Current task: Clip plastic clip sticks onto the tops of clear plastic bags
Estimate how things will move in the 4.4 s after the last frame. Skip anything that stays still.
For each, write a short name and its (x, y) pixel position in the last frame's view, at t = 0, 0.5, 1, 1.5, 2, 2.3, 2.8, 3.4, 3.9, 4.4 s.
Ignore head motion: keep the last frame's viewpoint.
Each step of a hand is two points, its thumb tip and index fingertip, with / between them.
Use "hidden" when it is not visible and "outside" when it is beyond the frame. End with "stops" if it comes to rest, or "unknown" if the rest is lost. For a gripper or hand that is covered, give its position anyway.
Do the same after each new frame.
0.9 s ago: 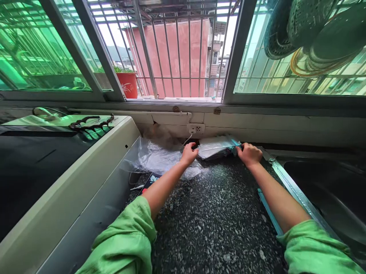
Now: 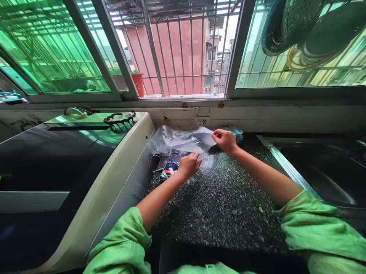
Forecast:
large clear plastic bag: (189, 142) (222, 146) (240, 162) (235, 182) (235, 193) (236, 202) (246, 202) (233, 152) (226, 170) (214, 187)
left hand: (201, 161)/(199, 155) (181, 141)/(179, 130) (217, 135)/(215, 134) (222, 150)/(214, 150) (217, 162)/(210, 160) (211, 169)/(205, 170) (207, 181)/(207, 179) (187, 131)/(184, 132) (191, 202)/(194, 200) (208, 235)/(212, 234)
right hand: (212, 135)/(212, 136) (266, 141)/(262, 142) (306, 150)/(303, 150) (299, 177)/(284, 179) (279, 178)/(277, 182) (281, 179)/(280, 178) (284, 167)/(285, 167) (287, 121)/(289, 126) (274, 182)/(277, 185) (258, 171)/(257, 172)

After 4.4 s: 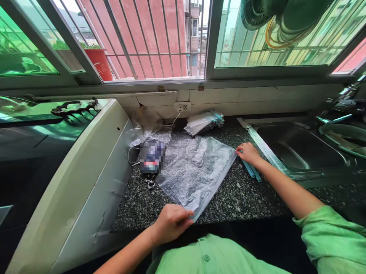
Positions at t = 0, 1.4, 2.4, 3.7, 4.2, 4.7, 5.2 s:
large clear plastic bag: (196, 172) (202, 188) (203, 186) (208, 163) (210, 163) (206, 175) (207, 165)
left hand: (191, 217)/(195, 215) (180, 178)/(179, 182) (165, 193)/(180, 182) (189, 167)/(184, 156) (196, 176)/(198, 177) (186, 195)/(189, 175) (185, 169)/(185, 175)
right hand: (237, 152)/(236, 153) (219, 145)/(219, 145) (228, 178)/(223, 179) (233, 175)/(229, 172) (232, 181)/(232, 184) (231, 176)/(225, 176) (233, 170)/(236, 177)

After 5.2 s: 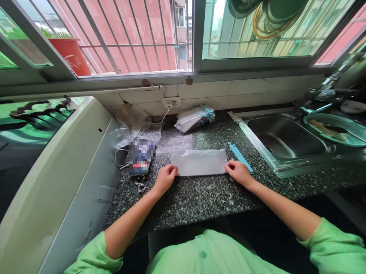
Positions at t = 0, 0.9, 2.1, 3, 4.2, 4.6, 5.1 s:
large clear plastic bag: (199, 162) (193, 162) (187, 172) (192, 190) (186, 192) (183, 191) (181, 191)
turquoise clip stick: (242, 158) (242, 158) (242, 158) (242, 158) (248, 149) (208, 144) (188, 157)
left hand: (176, 168)/(177, 174) (193, 169)/(196, 160) (177, 150)/(177, 151) (187, 156)/(191, 156) (185, 162)/(184, 164) (183, 162)/(182, 163) (181, 162)/(180, 162)
right hand: (225, 165)/(228, 171) (219, 163)/(217, 164) (191, 175)/(196, 175) (197, 153)/(196, 157) (253, 156)/(254, 159) (217, 151)/(217, 151) (200, 161)/(200, 161)

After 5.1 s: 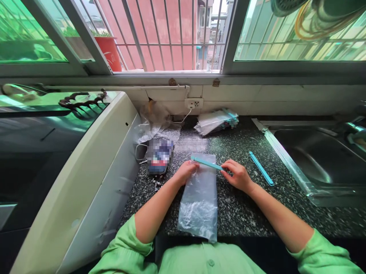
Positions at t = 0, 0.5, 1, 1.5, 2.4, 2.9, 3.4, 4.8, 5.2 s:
large clear plastic bag: (199, 198) (202, 196) (205, 198) (208, 198) stops
turquoise clip stick: (207, 163) (207, 164) (208, 164) (209, 164) (209, 163) (210, 161) (214, 160) (248, 152) (238, 158)
left hand: (201, 167)/(200, 166) (195, 153)/(204, 161) (196, 153)/(203, 161) (195, 156)/(199, 164) (194, 155)/(197, 165) (195, 155)/(197, 161) (194, 155)/(197, 160) (204, 164)/(203, 164) (205, 164)/(206, 165)
right hand: (222, 169)/(221, 169) (223, 169)/(220, 168) (222, 169)/(220, 168) (223, 168)/(220, 167) (224, 167)/(221, 166) (225, 166)/(223, 164) (228, 165)/(227, 162) (239, 155)/(241, 153) (228, 161)/(229, 158)

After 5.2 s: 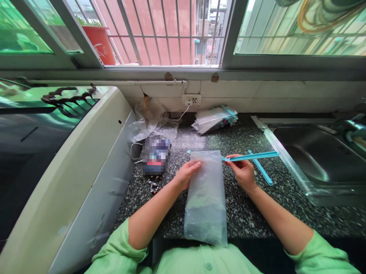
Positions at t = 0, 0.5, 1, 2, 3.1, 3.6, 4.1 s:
large clear plastic bag: (206, 198) (205, 199) (206, 199) (208, 199) (209, 190) (203, 190) (208, 172)
turquoise clip stick: (237, 158) (232, 163) (224, 162) (207, 163) (214, 158) (202, 156) (212, 142)
left hand: (203, 164)/(204, 165) (203, 163)/(202, 167) (203, 164)/(201, 168) (196, 158)/(195, 163) (208, 171)/(207, 170) (201, 161)/(200, 161) (207, 158)/(207, 158)
right hand: (227, 161)/(228, 158) (223, 166)/(223, 163) (224, 168)/(220, 162) (222, 167)/(218, 162) (227, 161)/(226, 163) (214, 174)/(218, 177) (228, 150)/(225, 148)

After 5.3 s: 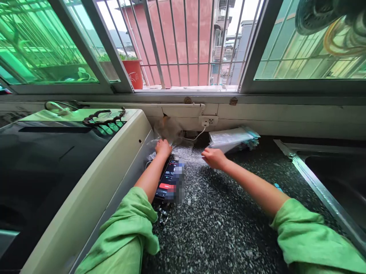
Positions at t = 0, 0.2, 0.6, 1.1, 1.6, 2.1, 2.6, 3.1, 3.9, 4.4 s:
small clear plastic bag: (186, 155) (178, 153) (184, 151) (199, 147) (211, 143) (237, 187) (239, 216) (233, 207) (224, 211) (222, 207)
crumpled clear plastic bag: (163, 145) (162, 145) (167, 139) (173, 145) (178, 145) (177, 152) stops
left hand: (172, 147)/(168, 145) (166, 147)/(166, 148) (184, 148)/(183, 150) (181, 153)/(184, 149) (170, 154)/(172, 147) (218, 188)/(225, 169) (224, 232)/(226, 232) (217, 211)/(213, 214) (209, 209)/(203, 201) (220, 212)/(221, 197)
right hand: (203, 157)/(203, 157) (190, 161)/(189, 160) (187, 147)/(188, 150) (206, 144)/(206, 149) (223, 149)/(223, 151) (265, 212)/(259, 214) (280, 256)/(274, 256) (252, 230)/(250, 219) (257, 220)/(257, 216) (241, 217)/(237, 208)

